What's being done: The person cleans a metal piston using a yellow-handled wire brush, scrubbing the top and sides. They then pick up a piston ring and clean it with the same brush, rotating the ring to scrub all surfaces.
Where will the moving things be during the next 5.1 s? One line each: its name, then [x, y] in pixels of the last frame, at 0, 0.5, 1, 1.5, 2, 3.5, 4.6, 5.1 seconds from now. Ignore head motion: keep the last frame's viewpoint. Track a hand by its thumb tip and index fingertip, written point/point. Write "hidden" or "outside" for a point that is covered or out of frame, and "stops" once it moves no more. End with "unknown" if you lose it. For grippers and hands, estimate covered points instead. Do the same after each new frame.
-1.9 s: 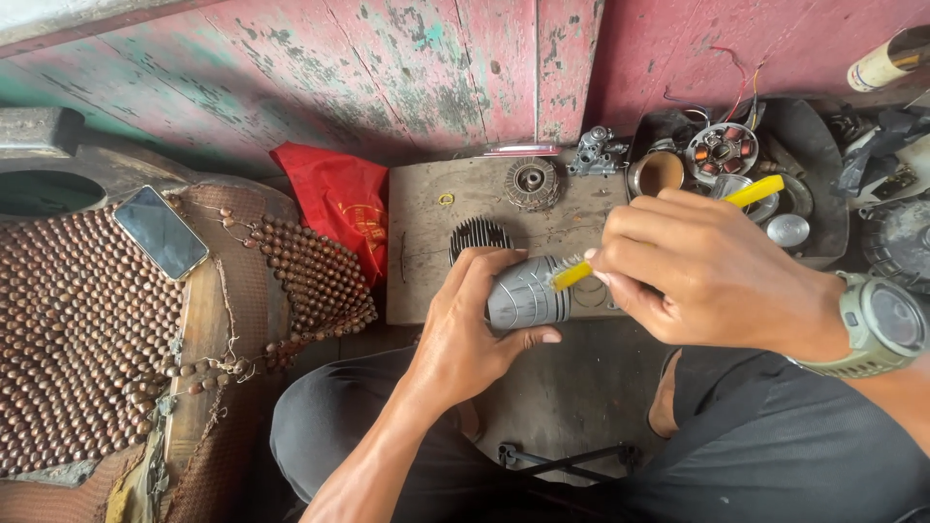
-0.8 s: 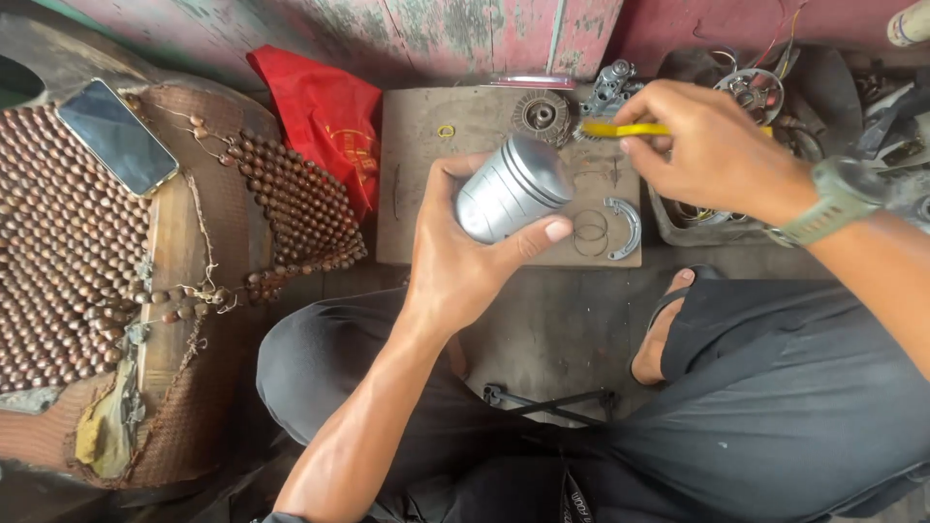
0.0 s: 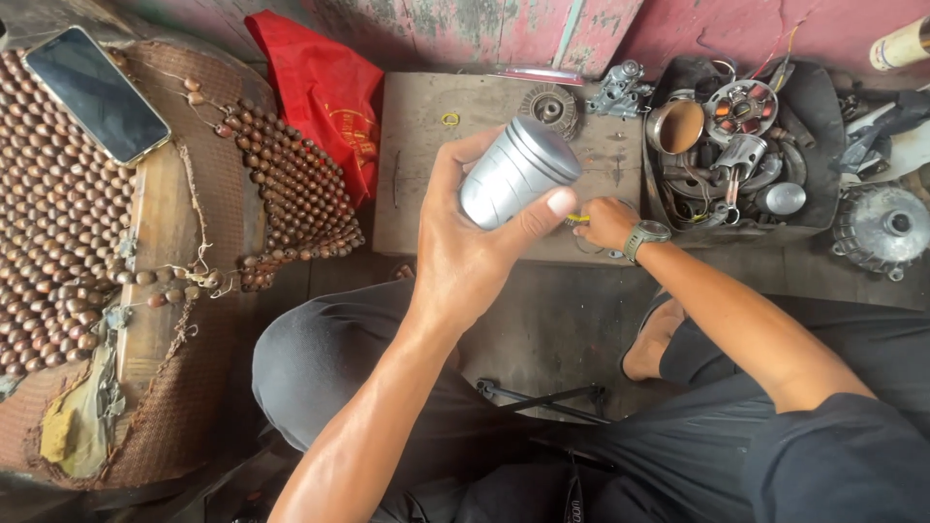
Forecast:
silver metal piston: [517, 173] [435, 166] [433, 211] [440, 224] [448, 210] stops
yellow-handled wire brush: [581, 219] [595, 213] [605, 207] [594, 192] [628, 136] [641, 163] [625, 184] [624, 185]
thin metal piston ring: hidden hidden hidden hidden [577, 147] [594, 84] [625, 129] [621, 132]
left hand: [564, 200]/[510, 147] [465, 165]/[415, 154] [452, 222]/[421, 204] [455, 238]/[429, 217] [477, 119]/[480, 125] [590, 206]/[561, 112] [604, 242]/[592, 147] [603, 244]/[588, 150]
right hand: [575, 231]/[591, 229] [591, 226]/[602, 224] [603, 222]/[617, 219] [587, 205]/[596, 197] [613, 159]/[610, 162] [645, 179]/[637, 155] [643, 189]/[659, 192] [640, 189]/[653, 185]

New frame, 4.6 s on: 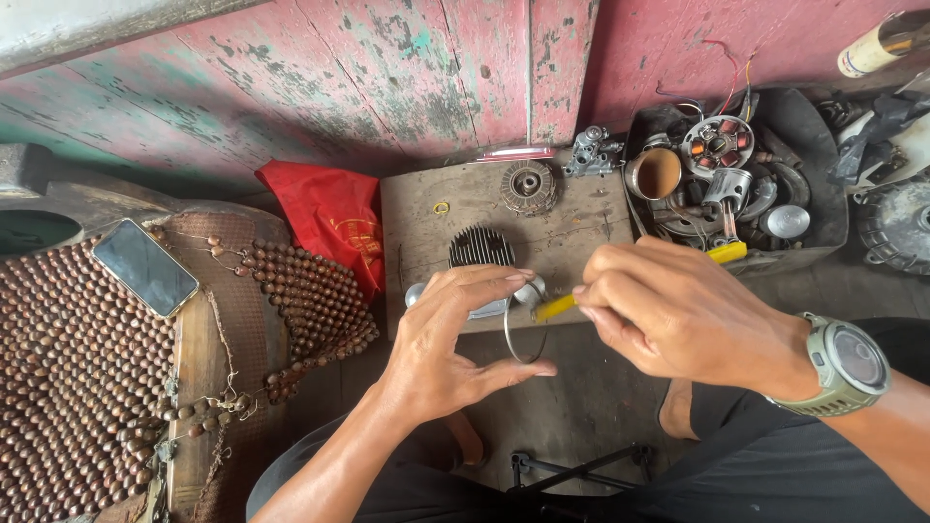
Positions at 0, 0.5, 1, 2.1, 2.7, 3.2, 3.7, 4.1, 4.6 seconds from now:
left hand: [554, 375]/[520, 284] [553, 374]/[517, 285] [552, 368]/[513, 279] [557, 370]/[520, 276] [556, 369]/[527, 278] [555, 369]/[532, 282] [555, 369]/[529, 281] [545, 348]/[520, 276] [546, 348]/[518, 291]
right hand: [585, 307]/[602, 307] [584, 305]/[595, 300] [589, 301]/[601, 303] [587, 303]/[600, 313] [579, 297]/[604, 310] [581, 308]/[598, 316] [585, 300]/[591, 303] [593, 271]/[607, 287] [579, 306]/[597, 314]

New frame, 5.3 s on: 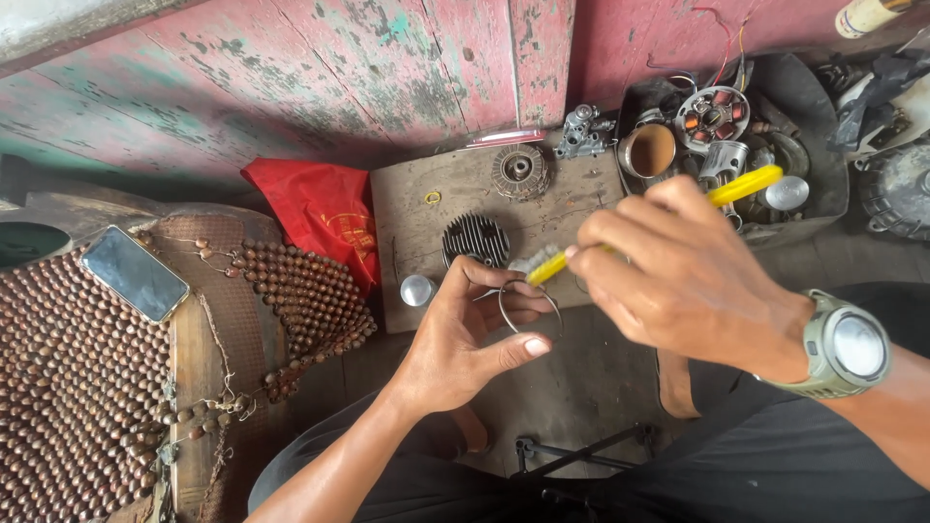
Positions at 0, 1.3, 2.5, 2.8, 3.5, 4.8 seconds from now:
yellow-handled wire brush: [557, 263] [547, 290] [544, 284] [546, 285] [562, 261] [551, 293]
left hand: [541, 348]/[506, 293] [535, 341]/[508, 295] [520, 306]/[522, 284] [509, 299]/[528, 289] [501, 292]/[528, 295] [496, 278]/[554, 305]
right hand: [576, 260]/[585, 267] [567, 286]/[579, 291] [563, 283]/[570, 284] [568, 281]/[573, 284] [586, 244]/[609, 272] [575, 280]/[587, 292]

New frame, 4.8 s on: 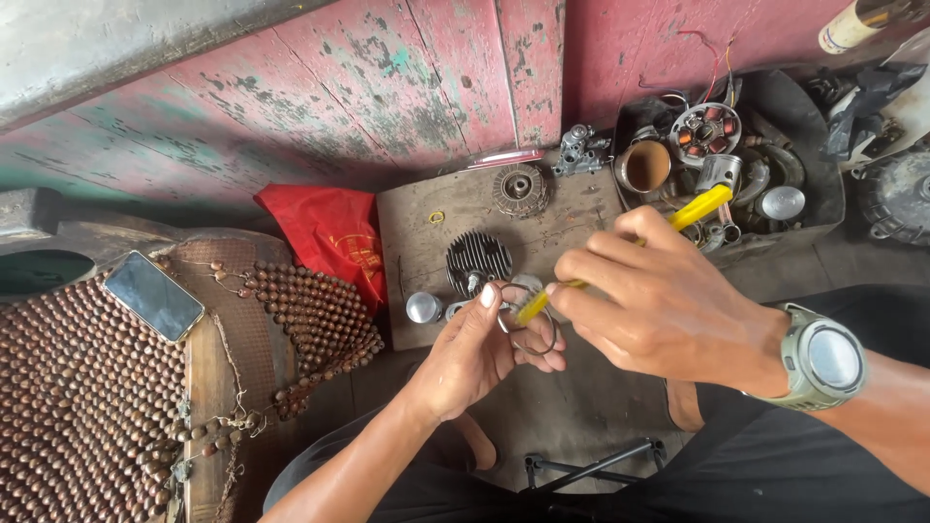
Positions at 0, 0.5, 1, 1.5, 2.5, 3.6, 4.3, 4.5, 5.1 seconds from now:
yellow-handled wire brush: [541, 301] [547, 284] [541, 296] [542, 288] [555, 262] [530, 283] [536, 265] [530, 271] [539, 254]
thin metal piston ring: [526, 318] [524, 320] [525, 318] [528, 316] [524, 301] [525, 292] [518, 292] [520, 285] [525, 283]
left hand: [490, 289]/[547, 314] [489, 286]/[538, 332] [495, 286]/[547, 340] [505, 292]/[545, 304] [486, 300]/[524, 265] [488, 310]/[535, 251] [473, 295]/[530, 249] [476, 293]/[522, 238] [483, 289]/[529, 235]
right hand: [563, 288]/[575, 299] [565, 276]/[574, 285] [574, 275]/[584, 297] [572, 275]/[580, 286] [585, 258]/[594, 267] [549, 294]/[582, 322] [566, 265]/[559, 261] [554, 284]/[552, 272] [573, 264]/[561, 258]

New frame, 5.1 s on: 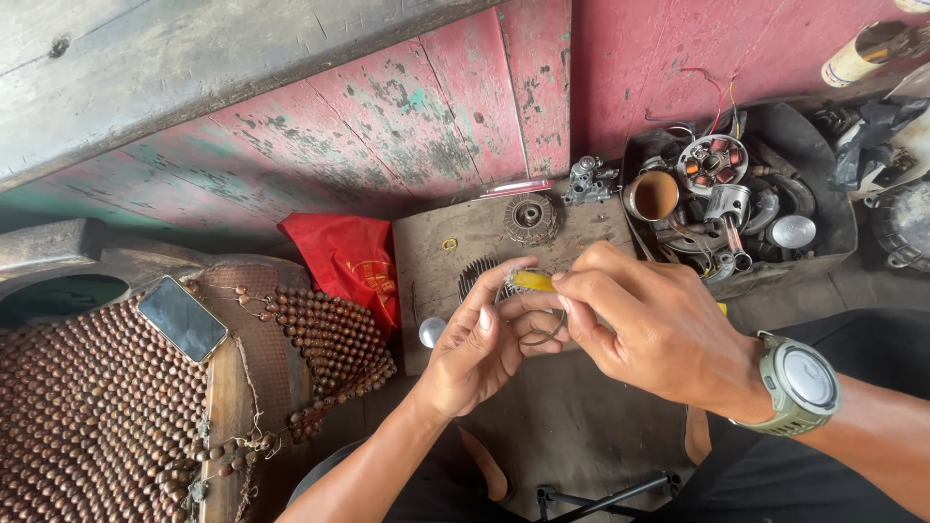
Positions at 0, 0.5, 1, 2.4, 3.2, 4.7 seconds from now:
yellow-handled wire brush: [542, 282] [533, 300] [548, 280] [545, 282] [550, 291] [538, 314]
left hand: [490, 314]/[534, 264] [489, 312]/[532, 259] [483, 312]/[524, 260] [508, 332]/[527, 247] [506, 340]/[533, 249] [514, 346]/[532, 253]
right hand: [575, 291]/[563, 285] [556, 315]/[558, 307] [577, 292]/[573, 284] [570, 298]/[571, 291] [579, 305]/[575, 295] [564, 333]/[569, 326]

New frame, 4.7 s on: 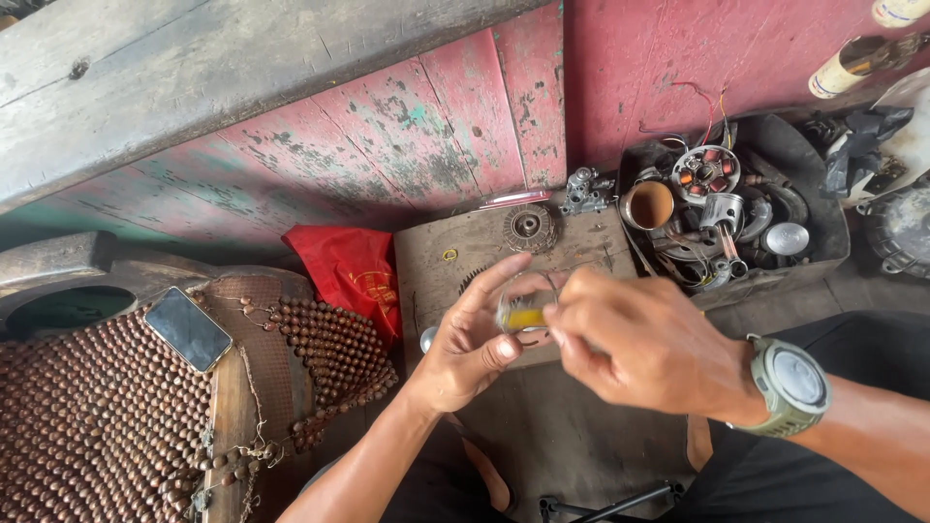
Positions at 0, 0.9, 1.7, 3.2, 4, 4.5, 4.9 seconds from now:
yellow-handled wire brush: [533, 317] [529, 324] [541, 296] [556, 280] [548, 285] [554, 275] [553, 278]
thin metal piston ring: [527, 308] [532, 307] [535, 307] [549, 300] [546, 299] [533, 288] [549, 295]
left hand: [510, 347]/[527, 259] [520, 351]/[534, 264] [520, 347]/[536, 258] [538, 338]/[552, 252] [529, 328]/[553, 252] [513, 319]/[531, 240] [533, 328]/[551, 252]
right hand: [558, 334]/[563, 328] [555, 332]/[559, 328] [563, 312]/[571, 307] [580, 291]/[587, 289] [571, 300]/[574, 291] [578, 287]/[581, 284] [575, 295]/[583, 291]

